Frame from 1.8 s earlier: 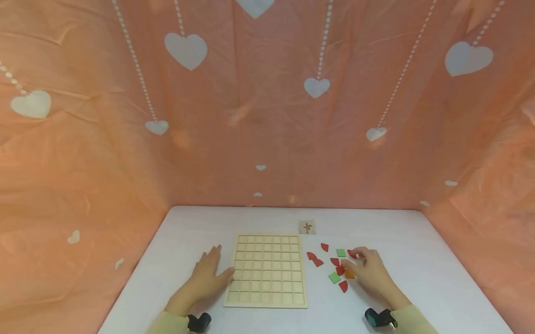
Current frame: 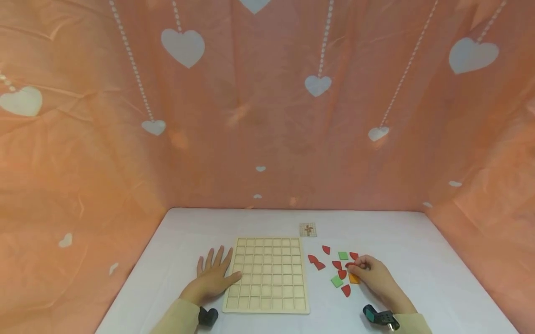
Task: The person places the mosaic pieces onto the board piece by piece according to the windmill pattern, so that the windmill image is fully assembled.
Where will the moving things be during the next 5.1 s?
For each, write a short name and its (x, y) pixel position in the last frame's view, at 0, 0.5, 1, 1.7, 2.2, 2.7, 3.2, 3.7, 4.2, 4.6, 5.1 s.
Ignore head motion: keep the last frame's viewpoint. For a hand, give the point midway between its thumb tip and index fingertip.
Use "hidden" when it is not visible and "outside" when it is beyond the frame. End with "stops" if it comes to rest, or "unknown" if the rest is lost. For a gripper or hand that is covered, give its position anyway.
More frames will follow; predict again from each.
red quarter-circle mosaic piece: (349, 265) (334, 249) (276, 250) (269, 250) stops
right hand: (348, 267) (329, 251) (274, 248) (266, 250) (266, 250) (265, 251) (265, 250) (296, 240) (321, 251) stops

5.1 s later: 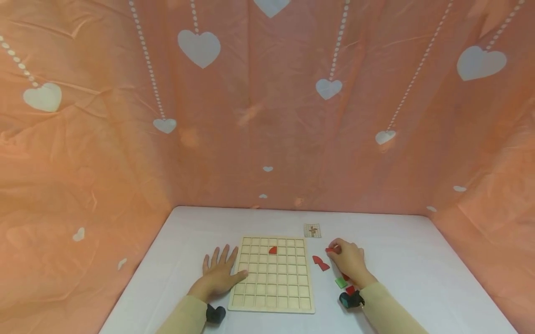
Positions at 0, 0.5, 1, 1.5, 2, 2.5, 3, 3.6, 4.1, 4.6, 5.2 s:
red quarter-circle mosaic piece: (329, 250) (312, 248) (277, 254) (273, 255) stops
right hand: (325, 251) (307, 248) (272, 256) (269, 257) (270, 257) (276, 257) (314, 256) (319, 262) (319, 266) stops

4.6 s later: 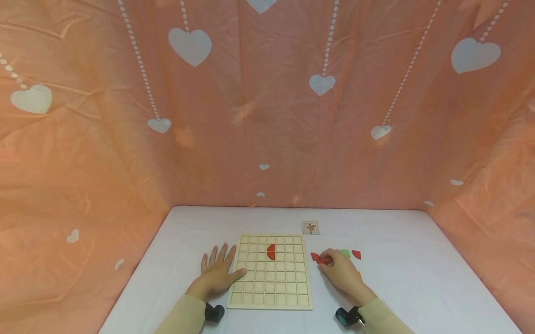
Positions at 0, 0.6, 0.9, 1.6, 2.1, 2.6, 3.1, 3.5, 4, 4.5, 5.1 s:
red quarter-circle mosaic piece: (321, 261) (322, 263) (322, 263) (317, 258) (281, 260) (269, 260) (263, 262) stops
right hand: (316, 263) (315, 265) (316, 268) (313, 258) (281, 261) (263, 260) (257, 264) (255, 265) (258, 264) (300, 257) (349, 254)

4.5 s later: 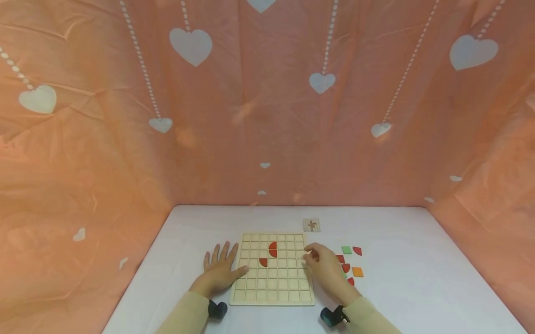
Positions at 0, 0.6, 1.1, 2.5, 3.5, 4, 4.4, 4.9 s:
red quarter-circle mosaic piece: (358, 250) (358, 250) (357, 250) (304, 247) (272, 259) stops
right hand: (301, 254) (349, 252) (356, 252) (302, 246) (267, 262) (274, 260) stops

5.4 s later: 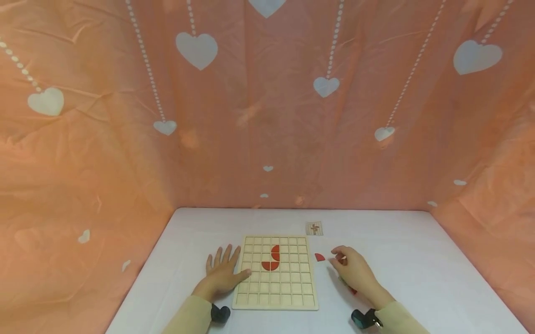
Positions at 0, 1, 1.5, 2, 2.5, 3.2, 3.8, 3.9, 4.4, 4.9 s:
red quarter-circle mosaic piece: (319, 257) (319, 257) (320, 255) (320, 255) (319, 257) (311, 253) (285, 256) stops
right hand: (327, 257) (321, 258) (315, 258) (315, 259) (313, 259) (306, 251) (282, 253) (282, 254) (279, 257) (293, 255)

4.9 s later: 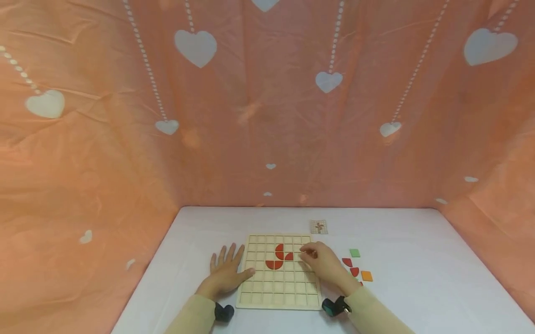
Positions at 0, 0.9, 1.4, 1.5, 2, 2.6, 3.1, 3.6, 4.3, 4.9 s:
red quarter-circle mosaic piece: (348, 262) (348, 262) (345, 261) (347, 258) (345, 258) (337, 254) (320, 251) (299, 254) stops
right hand: (297, 254) (346, 265) (343, 264) (342, 263) (339, 261) (330, 259) (313, 255) (293, 254) (293, 260) (306, 257)

